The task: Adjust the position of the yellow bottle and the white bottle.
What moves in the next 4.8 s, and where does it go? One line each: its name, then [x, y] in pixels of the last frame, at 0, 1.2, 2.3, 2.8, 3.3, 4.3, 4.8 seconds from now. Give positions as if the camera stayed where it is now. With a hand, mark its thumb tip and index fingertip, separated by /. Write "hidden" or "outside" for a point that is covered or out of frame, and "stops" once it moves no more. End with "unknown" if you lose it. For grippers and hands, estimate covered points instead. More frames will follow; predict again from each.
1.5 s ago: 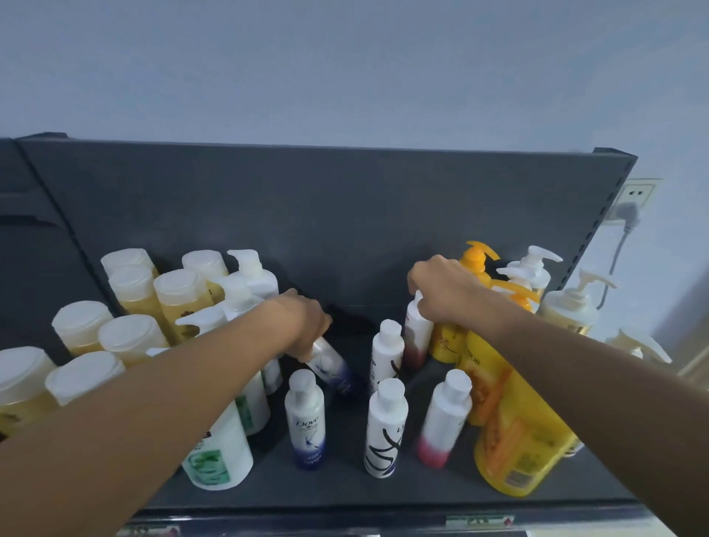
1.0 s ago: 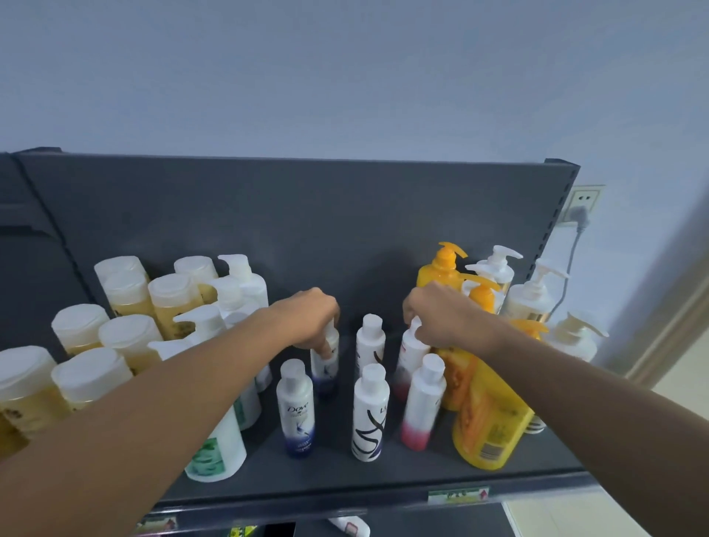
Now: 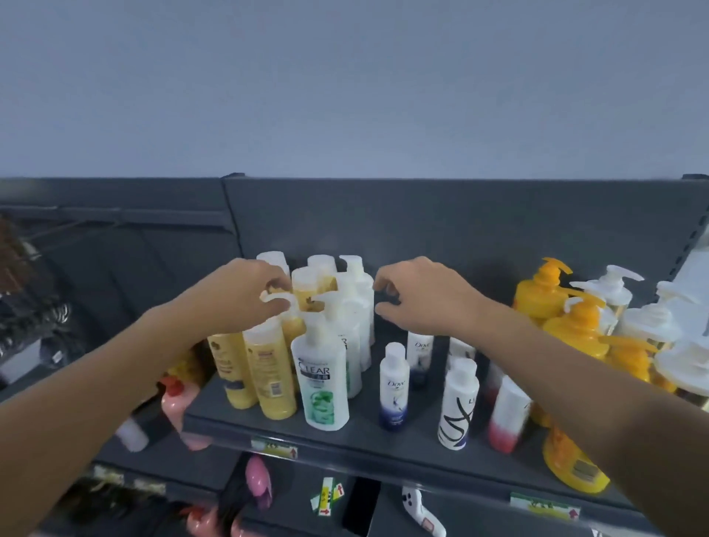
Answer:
yellow bottle with white cap: [270, 371] [259, 368] [286, 371] stops
left hand: [290, 301]/[290, 289] [224, 338]/[247, 309] [251, 292]/[264, 275] [257, 304]/[269, 285] [269, 282]/[270, 275] [273, 281]/[283, 264] [272, 282]/[279, 264]
right hand: [379, 301]/[375, 286] [245, 342]/[253, 312] [258, 307]/[268, 291] [271, 307]/[276, 293] [283, 271]/[289, 261] [291, 283]/[305, 275] [290, 278]/[297, 263]

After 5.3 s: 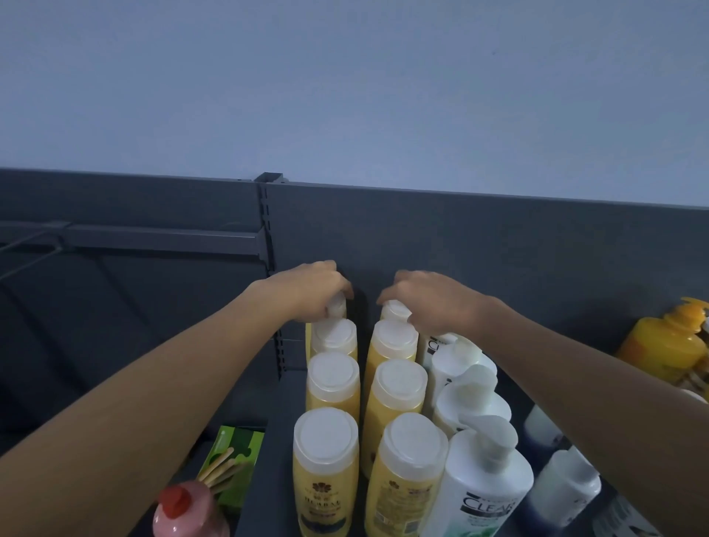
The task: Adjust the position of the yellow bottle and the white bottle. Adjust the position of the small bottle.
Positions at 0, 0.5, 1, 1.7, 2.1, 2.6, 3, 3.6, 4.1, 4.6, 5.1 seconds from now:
small white Lux bottle: [624, 518] [624, 518] [624, 518] [624, 518] [624, 518] [624, 518] [624, 518] [631, 504] [626, 505] [640, 508] [640, 508]
small white Lux bottle: hidden hidden hidden [612, 441] [612, 441] [612, 441] [612, 441] [612, 441] [612, 441] [612, 441] [607, 425]
yellow bottle with white cap: [329, 311] [342, 308] stops
white Clear pump bottle: [480, 493] [480, 493] [480, 493] [476, 504] [494, 513] [510, 526] outside outside stops
white Clear pump bottle: [469, 407] [469, 407] [469, 407] [491, 414] [500, 415] [504, 415] [512, 412] stops
left hand: [324, 307]/[354, 291] [333, 311]/[364, 298] [334, 300]/[366, 292] [537, 476]/[523, 420] [536, 460]/[529, 411] [544, 458]/[529, 407] [551, 458]/[537, 408] [608, 493]/[585, 454] [592, 488]/[602, 459] [611, 400]/[591, 371] [554, 387]/[544, 374]
right hand: [414, 310]/[375, 296] [409, 310]/[372, 297] [400, 311]/[370, 290] [500, 373]/[469, 375] [496, 384]/[467, 363] [492, 387]/[470, 365] [581, 400]/[553, 362] [690, 511]/[652, 463] [663, 495]/[641, 459] [632, 393]/[612, 374] [605, 400]/[593, 391]

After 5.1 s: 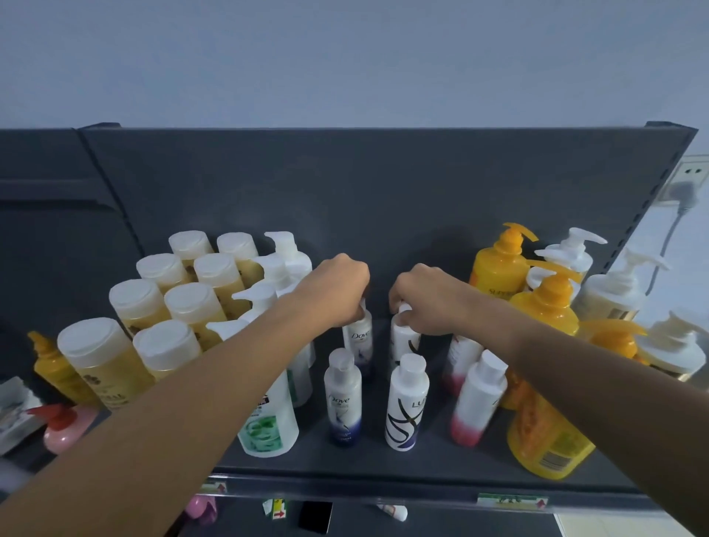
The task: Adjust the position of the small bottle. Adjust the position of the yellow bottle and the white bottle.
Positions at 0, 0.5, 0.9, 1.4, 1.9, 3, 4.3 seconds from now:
small white and blue Dove bottle: [358, 338] [345, 340] [345, 342] [345, 331] stops
small white and pink Dove bottle: [462, 362] [462, 362] [462, 362] [462, 362] [470, 356] [453, 351] [472, 350]
small white Lux bottle: [404, 339] [395, 349] [396, 351] [403, 333] stops
small white and pink Dove bottle: [477, 400] [477, 400] [477, 400] [477, 400] [471, 403] [459, 404] [462, 413]
large yellow pump bottle: [561, 421] [561, 421] [561, 421] [561, 421] [561, 421] [561, 421] [532, 393]
large yellow pump bottle: [543, 316] [543, 316] [543, 316] [543, 316] [543, 316] [543, 316] [500, 325]
left hand: [356, 307]/[354, 297] [344, 311]/[343, 302] [343, 319]/[348, 310] [400, 309]/[395, 283] [466, 317]/[483, 324] [453, 312]/[472, 309] [534, 295]/[526, 261]
right hand: [399, 316]/[396, 309] [388, 321]/[386, 316] [388, 324]/[386, 318] [419, 327]/[412, 309] [472, 371]/[475, 356] [457, 363]/[470, 341] [543, 338]/[551, 307]

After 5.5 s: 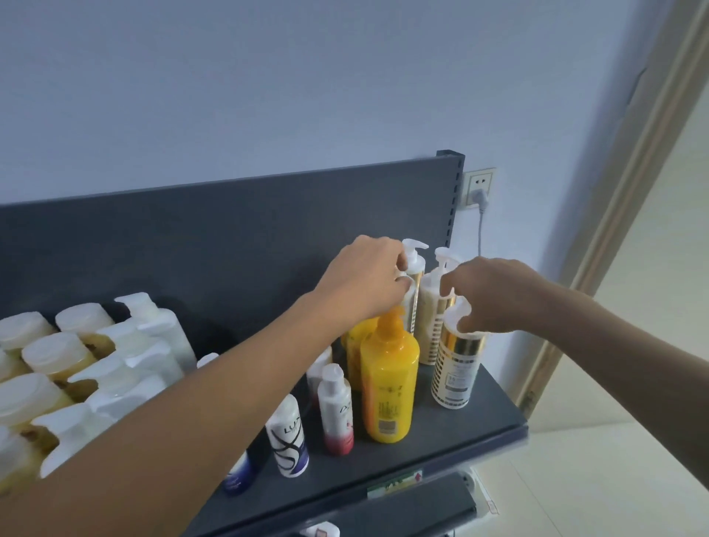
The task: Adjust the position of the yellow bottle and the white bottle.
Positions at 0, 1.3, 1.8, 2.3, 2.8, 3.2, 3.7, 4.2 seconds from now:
white and gold pump bottle: [458, 360] [470, 360] [463, 375] [456, 384] [454, 383] stops
cream white pump bottle: [405, 301] [405, 301] [405, 301] [405, 301] [405, 301] [434, 303] [428, 291] [442, 274]
left hand: [409, 273]/[406, 264] [446, 274]/[448, 258] [444, 293]/[447, 263] [452, 304]/[448, 270] [426, 294]/[435, 262] [408, 263]/[407, 247] [394, 268]/[398, 274] [416, 272]/[425, 268]
right hand: [454, 315]/[436, 287] [466, 308]/[461, 299] [474, 322]/[463, 310] [467, 326]/[459, 309] [450, 314]/[459, 299] [452, 233]/[453, 232] [407, 258]/[396, 248] [414, 259]/[403, 253]

